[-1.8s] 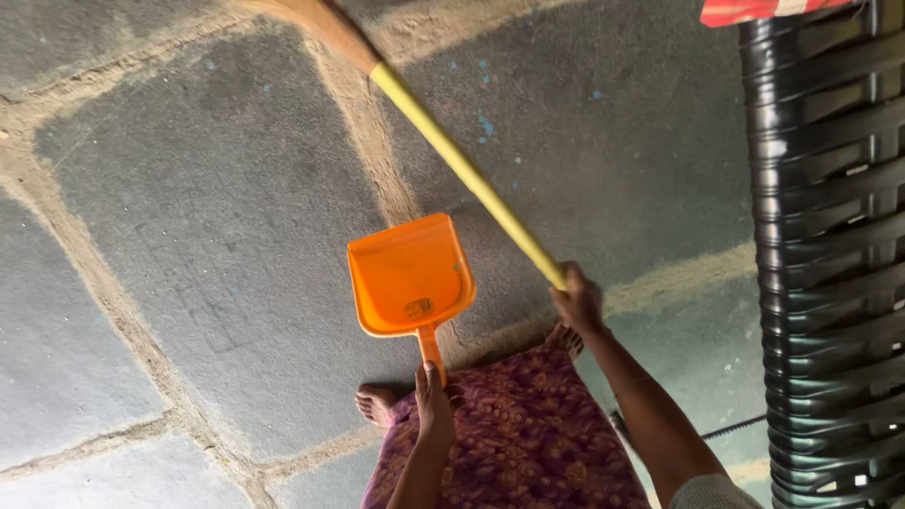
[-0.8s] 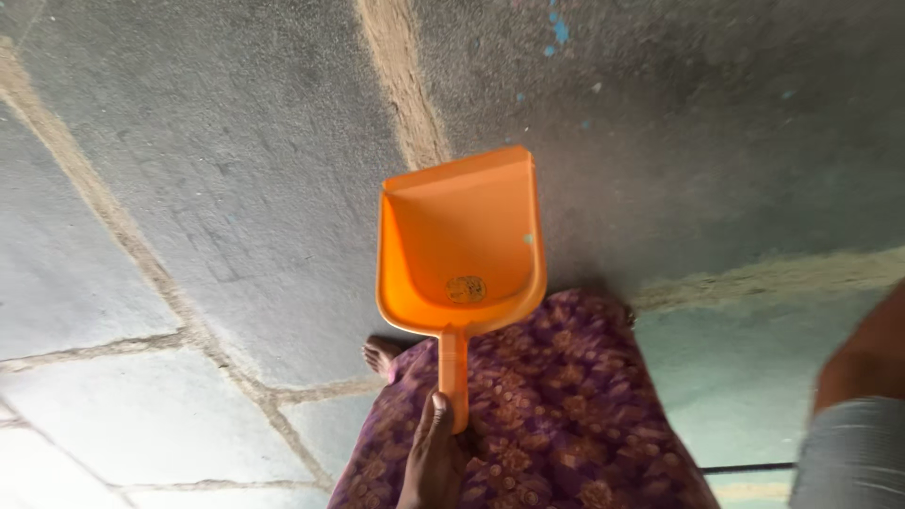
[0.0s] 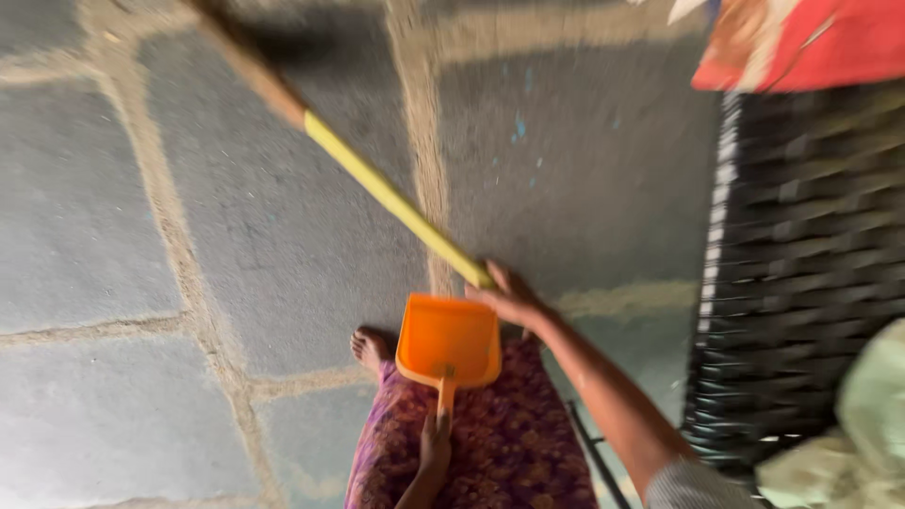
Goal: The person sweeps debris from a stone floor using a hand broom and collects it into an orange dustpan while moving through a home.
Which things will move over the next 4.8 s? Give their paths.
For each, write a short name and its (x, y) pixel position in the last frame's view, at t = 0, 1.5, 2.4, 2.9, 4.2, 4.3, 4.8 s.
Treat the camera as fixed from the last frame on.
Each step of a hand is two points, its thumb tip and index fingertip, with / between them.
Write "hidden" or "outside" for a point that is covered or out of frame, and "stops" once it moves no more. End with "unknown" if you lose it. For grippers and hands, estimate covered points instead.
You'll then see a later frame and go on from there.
orange plastic dustpan: (448, 344) (133, 403) (144, 163) outside outside outside hidden
yellow-handled grass broom: (346, 158) (472, 196) outside outside hidden hidden hidden
left hand: (444, 401)/(451, 412) (158, 459)/(193, 458) (155, 244)/(211, 264) outside/(113, 40) outside outside outside
right hand: (463, 290)/(473, 269) (557, 483)/(583, 410) (610, 82)/outside (431, 47)/(421, 13) unknown

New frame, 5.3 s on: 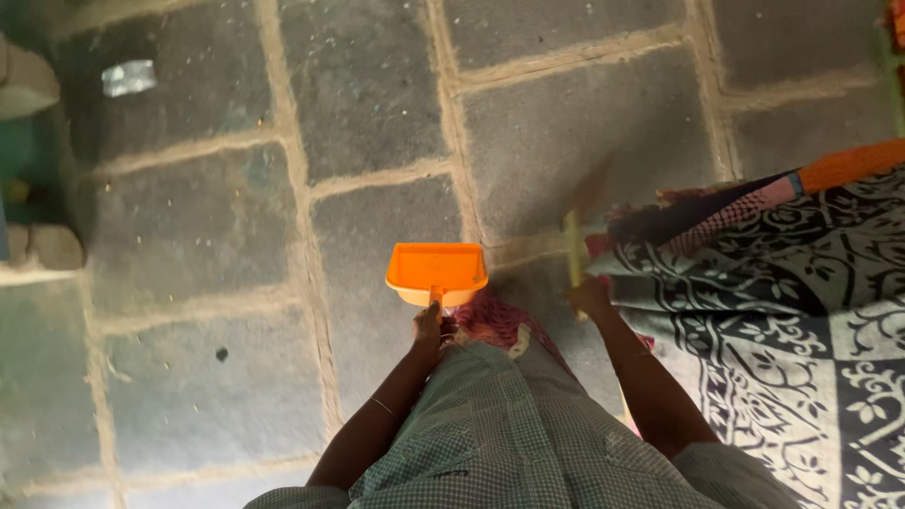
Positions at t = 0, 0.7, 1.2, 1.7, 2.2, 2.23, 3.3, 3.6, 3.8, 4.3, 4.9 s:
orange plastic dustpan: (437, 271) (455, 143) (514, 106) (576, 61) outside outside outside outside outside outside outside
yellow-handled grass broom: (574, 229) (600, 101) (640, 131) (782, 44) (679, 54) (666, 54) outside outside outside outside outside
left hand: (433, 300)/(444, 311) (447, 186)/(452, 201) (500, 130)/(502, 150) (554, 85)/(553, 107) outside/(626, 15) outside/(629, 10) outside outside outside outside outside
right hand: (560, 290)/(565, 263) (580, 203)/(598, 187) (624, 113)/(628, 120) (723, 136)/(752, 130) (671, 120)/(675, 111) (671, 114)/(673, 103) outside outside outside outside outside

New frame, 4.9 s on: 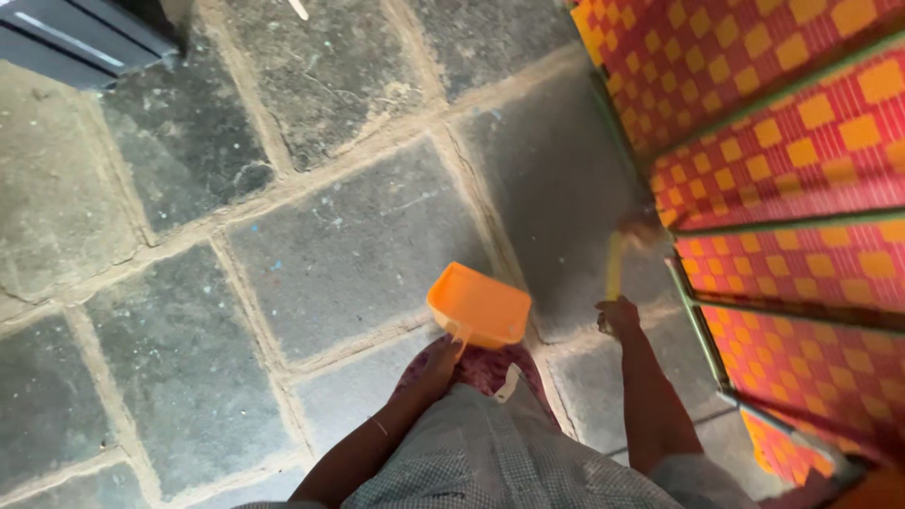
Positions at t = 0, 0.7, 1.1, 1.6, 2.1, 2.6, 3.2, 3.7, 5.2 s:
orange plastic dustpan: (478, 305) (357, 239) (446, 176) (410, 138) (417, 106) (340, 94) outside outside (335, 153)
yellow-handled grass broom: (617, 252) (415, 218) (594, 28) (471, 138) outside (401, 76) outside outside (235, 134)
left hand: (460, 333)/(468, 340) (375, 265)/(388, 277) (448, 200)/(461, 212) (434, 166)/(446, 175) (418, 122)/(437, 136) (362, 104)/(379, 112) outside outside (353, 135)/(370, 124)
right hand: (592, 300)/(601, 297) (507, 262)/(503, 232) (598, 87)/(601, 85) (532, 142)/(513, 123) outside (437, 60)/(428, 55) outside outside (295, 20)/(274, 30)

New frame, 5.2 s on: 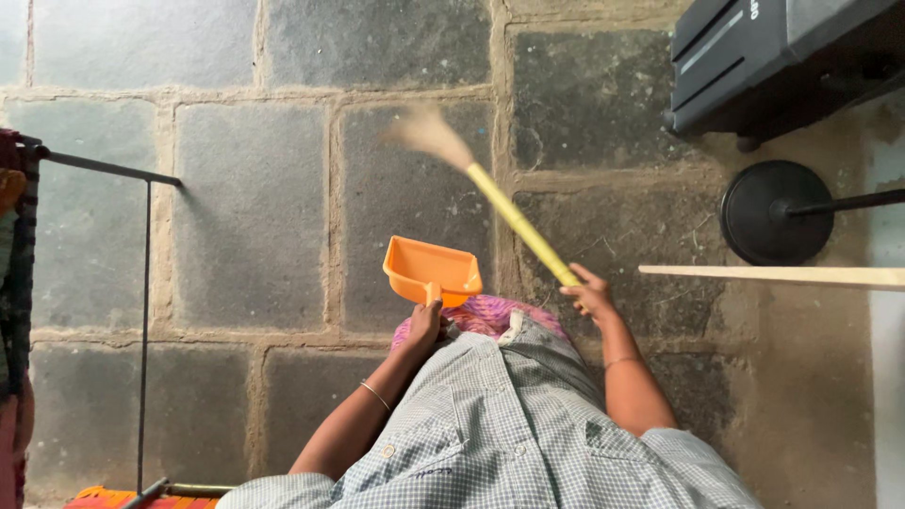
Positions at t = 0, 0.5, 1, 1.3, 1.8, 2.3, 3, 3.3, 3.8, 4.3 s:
orange plastic dustpan: (431, 271) (461, 203) (498, 135) (524, 102) (504, 27) outside outside outside outside outside
yellow-handled grass broom: (488, 187) (657, 184) (534, 49) (697, 43) (555, 49) outside outside outside outside outside
left hand: (439, 295)/(443, 313) (453, 239)/(453, 247) (497, 167)/(495, 180) (512, 135)/(514, 151) (500, 51)/(506, 67) outside outside outside outside outside
right hand: (560, 288)/(569, 261) (638, 229)/(638, 231) (612, 147)/(617, 122) (686, 126)/(692, 114) (611, 97)/(610, 75) (657, 33)/(660, 32) outside outside outside outside

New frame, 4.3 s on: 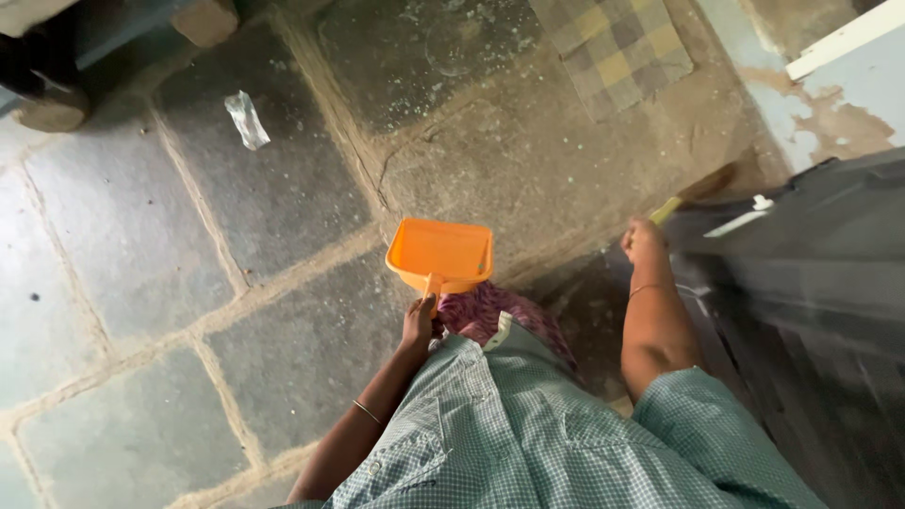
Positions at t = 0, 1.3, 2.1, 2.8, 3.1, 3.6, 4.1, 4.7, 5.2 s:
orange plastic dustpan: (440, 254) (463, 115) (488, 50) outside outside outside outside outside (355, 16)
yellow-handled grass broom: (670, 206) (554, 127) outside outside outside outside outside outside outside
left hand: (429, 296)/(436, 308) (458, 154)/(465, 169) (482, 98)/(494, 111) (450, 4)/(460, 19) (442, 14)/(451, 31) (410, 19)/(427, 29) outside (413, 3)/(431, 1) (383, 34)/(400, 37)
right hand: (621, 222)/(630, 223) (603, 190)/(604, 184) (704, 45)/(707, 44) (583, 26)/outside outside outside outside outside outside

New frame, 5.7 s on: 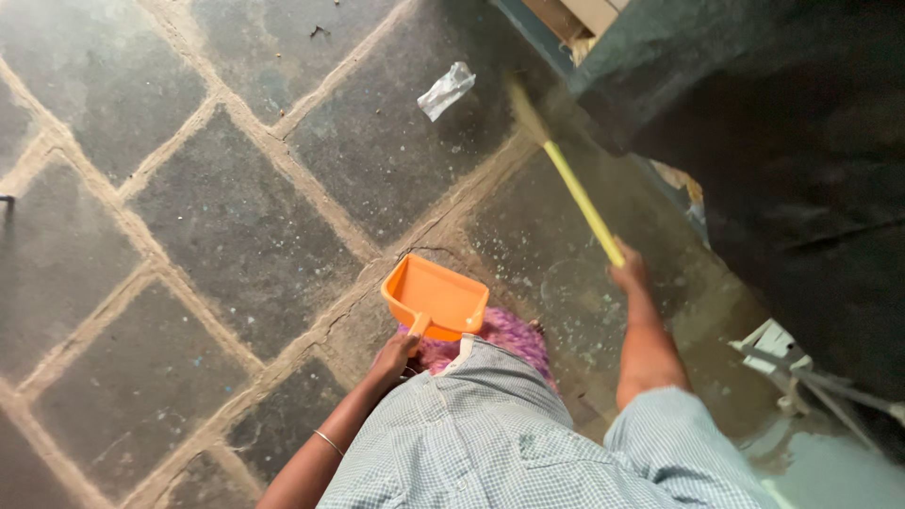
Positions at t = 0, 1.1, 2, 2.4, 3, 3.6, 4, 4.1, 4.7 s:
orange plastic dustpan: (436, 298) (427, 186) (412, 201) (404, 209) (409, 278) (402, 299) (407, 308) (411, 300) (376, 276)
yellow-handled grass broom: (563, 167) (524, 91) (404, 38) (456, 47) (427, 102) (365, 151) (425, 245) (449, 222) (285, 54)
crumpled clear plastic wrapper: (445, 89) (445, 89) (351, 47) (316, 34) (176, 54) hidden hidden hidden hidden
left hand: (416, 333)/(419, 344) (431, 226)/(444, 232) (428, 235)/(442, 235) (417, 242)/(435, 245) (417, 298)/(443, 304) (419, 315)/(443, 314) (417, 300)/(442, 296) (419, 293)/(445, 289) (402, 290)/(418, 279)
right hand: (604, 267)/(615, 227) (504, 154)/(514, 150) (445, 79)/(451, 75) (456, 132)/(461, 125) (481, 196)/(491, 195) (432, 205)/(445, 213) (502, 174)/(492, 160) (503, 160)/(485, 148) (417, 91)/(403, 61)

